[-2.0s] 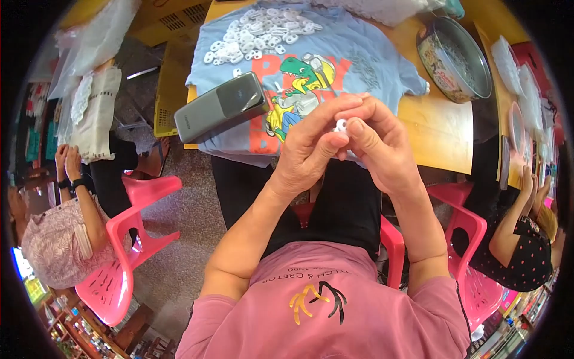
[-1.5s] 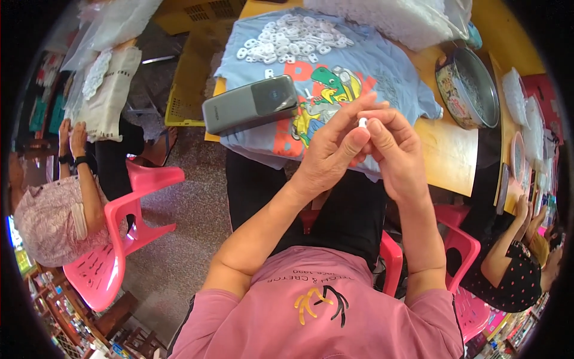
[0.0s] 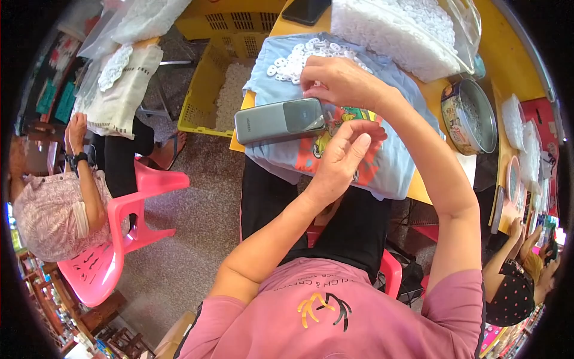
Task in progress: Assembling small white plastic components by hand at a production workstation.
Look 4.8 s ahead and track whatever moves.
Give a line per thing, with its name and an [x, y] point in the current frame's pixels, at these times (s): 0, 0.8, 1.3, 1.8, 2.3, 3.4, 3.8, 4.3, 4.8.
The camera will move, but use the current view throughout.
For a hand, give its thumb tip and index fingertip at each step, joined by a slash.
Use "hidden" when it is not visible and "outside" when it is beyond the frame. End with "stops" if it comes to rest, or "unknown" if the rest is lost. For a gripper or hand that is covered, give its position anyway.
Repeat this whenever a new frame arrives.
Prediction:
white plastic clip half: hidden [369, 131] [375, 146] [372, 147] [365, 149] [373, 146] stops
left hand: [366, 135]/[376, 127] [376, 147]/[373, 127] [378, 150]/[382, 141] [378, 151]/[377, 144] [373, 151]/[373, 144] [377, 150]/[376, 142] [379, 151]/[378, 143] [378, 153]/[377, 147] [378, 153]/[376, 148]
right hand: [310, 91]/[307, 84] [385, 134]/[376, 125] [386, 154]/[381, 148] [388, 155]/[383, 151] [413, 151]/[414, 146] [393, 147]/[386, 144] [394, 147]/[387, 144] [392, 149]/[388, 148] [390, 151]/[386, 149]

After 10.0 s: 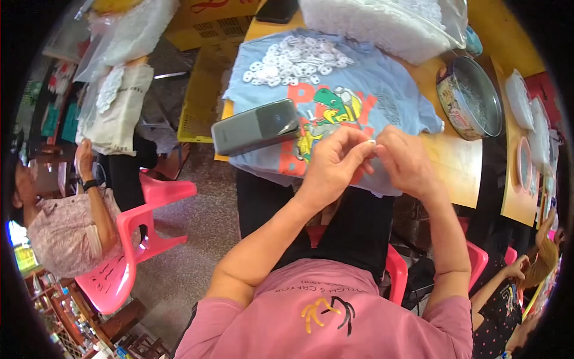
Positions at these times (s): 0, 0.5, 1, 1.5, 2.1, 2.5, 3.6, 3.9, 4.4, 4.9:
white plastic clip half: hidden hidden hidden [368, 94] [379, 126] [379, 133] [382, 131] [379, 134] [386, 130] [383, 132]
left hand: [369, 144]/[368, 145] [369, 139]/[367, 140] [367, 144]/[368, 142] [368, 142]/[367, 140] [364, 139]/[366, 133] [363, 141]/[365, 135] unknown
right hand: [377, 149]/[382, 147] [370, 64]/[360, 56] [334, 68]/[330, 61] [377, 90]/[370, 86] [390, 135]/[384, 124] [381, 141]/[379, 126] [389, 136]/[383, 126] [387, 138]/[379, 128] [399, 132]/[388, 122] [397, 134]/[384, 123]

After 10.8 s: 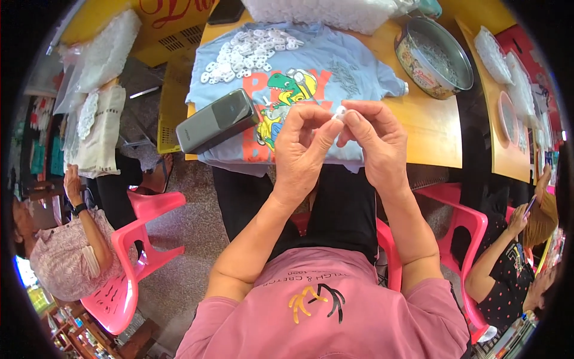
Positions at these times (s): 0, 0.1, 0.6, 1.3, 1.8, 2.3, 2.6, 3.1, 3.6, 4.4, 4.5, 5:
white plastic clip half: [336, 118] [333, 112] [325, 112] [319, 109] [155, 86] hidden hidden hidden hidden hidden hidden hidden
white plastic clip half: [342, 112] [338, 106] [329, 106] [320, 107] [155, 82] hidden hidden hidden hidden hidden hidden hidden
white plastic clip half: hidden hidden hidden hidden hidden hidden hidden [290, 64] [327, 104] [334, 100] [332, 103] [338, 114]
left hand: [335, 125]/[330, 117] [333, 115]/[328, 93] [322, 113]/[339, 89] [322, 113]/[333, 92] [288, 92]/[307, 76] [300, 96]/[311, 77] [297, 96]/[307, 78] [297, 99]/[303, 86] [321, 106]/[320, 93] [325, 106]/[328, 102] [326, 109]/[328, 105] [337, 118]/[336, 115]
right hand: [349, 117]/[342, 105] [351, 109]/[340, 97] [344, 107]/[331, 102] [334, 108]/[322, 103] [167, 29]/[175, 17] [271, 67]/[273, 63] [276, 66]/[282, 59] [296, 65]/[302, 66] [332, 103]/[332, 109] [342, 101]/[340, 99] [344, 102]/[341, 102] [353, 114]/[353, 111]

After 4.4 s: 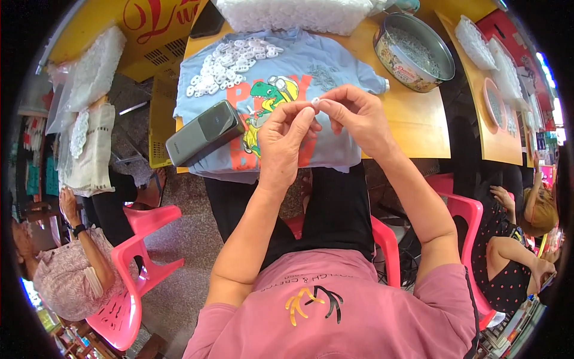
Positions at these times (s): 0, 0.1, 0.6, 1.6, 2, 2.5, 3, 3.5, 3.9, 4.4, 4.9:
white plastic clip half: [316, 104] [315, 107] [321, 118] [304, 115] [304, 114] [315, 113] stops
small metal wire spring: hidden hidden hidden hidden hidden hidden [320, 101] [317, 107] [323, 111] stops
left hand: [307, 111]/[310, 106] [309, 113]/[311, 109] [320, 121]/[319, 118] [299, 119]/[301, 116] [298, 118]/[300, 115] [309, 117]/[313, 112] [312, 118]/[314, 112] [315, 118]/[315, 114] stops
right hand: [324, 105]/[322, 102] [325, 105]/[323, 105] [335, 116]/[336, 113] [346, 115]/[340, 106] [341, 114]/[337, 106] [339, 111]/[335, 104] [325, 106]/[322, 97] [327, 106]/[322, 106] stops

